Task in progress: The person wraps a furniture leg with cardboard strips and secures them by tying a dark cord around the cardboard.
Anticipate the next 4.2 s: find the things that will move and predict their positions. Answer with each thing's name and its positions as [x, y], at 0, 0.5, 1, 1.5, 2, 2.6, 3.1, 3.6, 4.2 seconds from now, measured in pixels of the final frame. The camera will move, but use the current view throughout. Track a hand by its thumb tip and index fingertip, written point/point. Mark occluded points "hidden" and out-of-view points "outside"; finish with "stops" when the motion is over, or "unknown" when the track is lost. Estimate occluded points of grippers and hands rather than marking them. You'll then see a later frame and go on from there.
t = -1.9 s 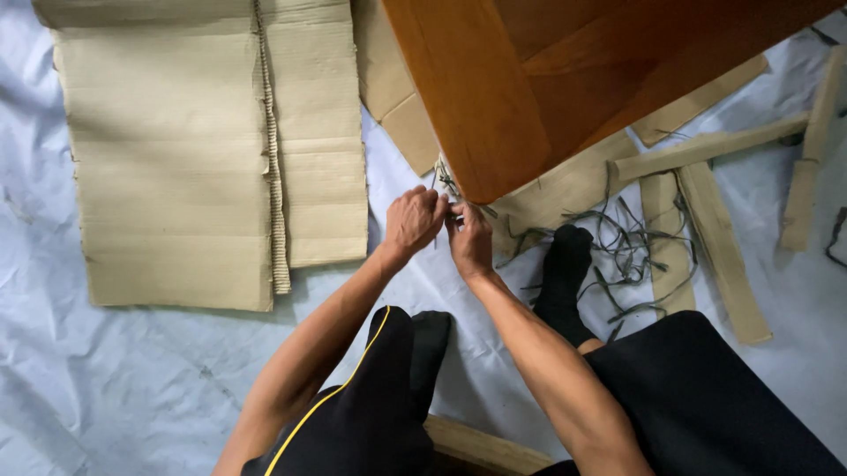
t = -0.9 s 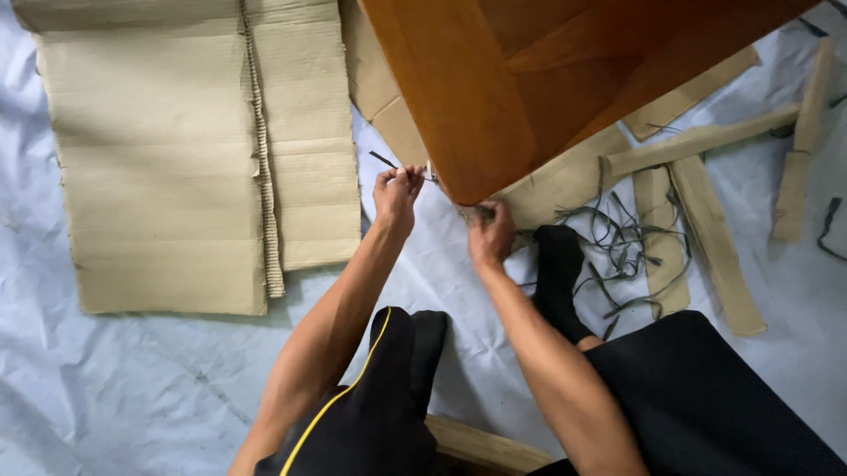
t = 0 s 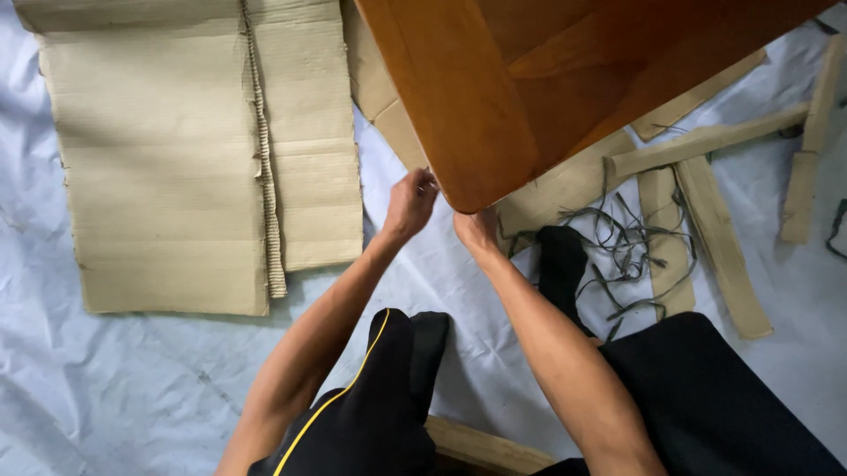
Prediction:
left hand: [434, 181]/[429, 179] [437, 190]/[440, 196] [441, 194]/[443, 199] [439, 195]/[436, 193] [441, 193]/[437, 192] [443, 197]/[444, 200] [437, 195]/[440, 197] [441, 196]/[438, 197] [425, 181]/[423, 182]
right hand: [452, 188]/[456, 178] [443, 210]/[433, 215] [450, 199]/[450, 195] [448, 198]/[456, 198] [450, 194]/[455, 194] [451, 199]/[456, 197] [445, 201]/[449, 196] [449, 197]/[447, 205] [470, 192]/[464, 193]

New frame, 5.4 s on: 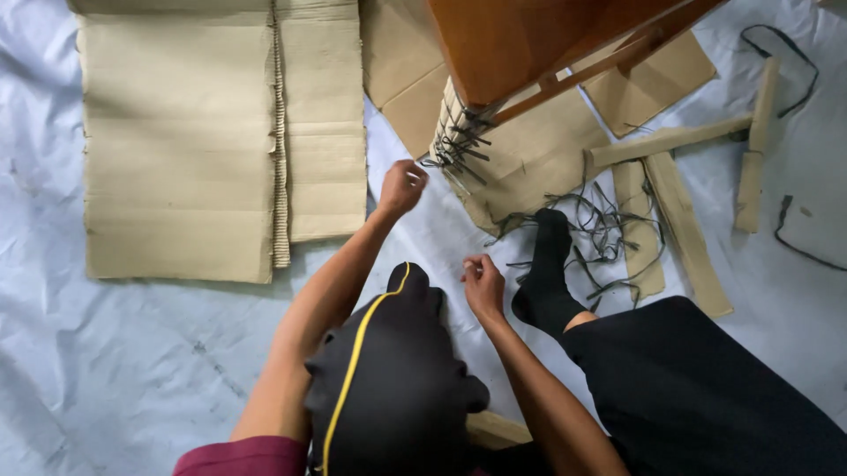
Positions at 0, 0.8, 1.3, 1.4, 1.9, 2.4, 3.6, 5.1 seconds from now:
left hand: [422, 179]/[420, 174] [427, 161]/[423, 160] [437, 170]/[438, 169] [431, 171]/[431, 169] [437, 166]/[438, 165] [445, 172]/[445, 170] [441, 173]/[443, 176] [445, 174]/[444, 182]
right hand: [467, 260]/[467, 263] [476, 271]/[474, 274] [473, 275]/[472, 277] [474, 272]/[473, 275] [476, 195]/[468, 200] [454, 167]/[453, 169] [453, 182]/[442, 192] [452, 195]/[441, 208]

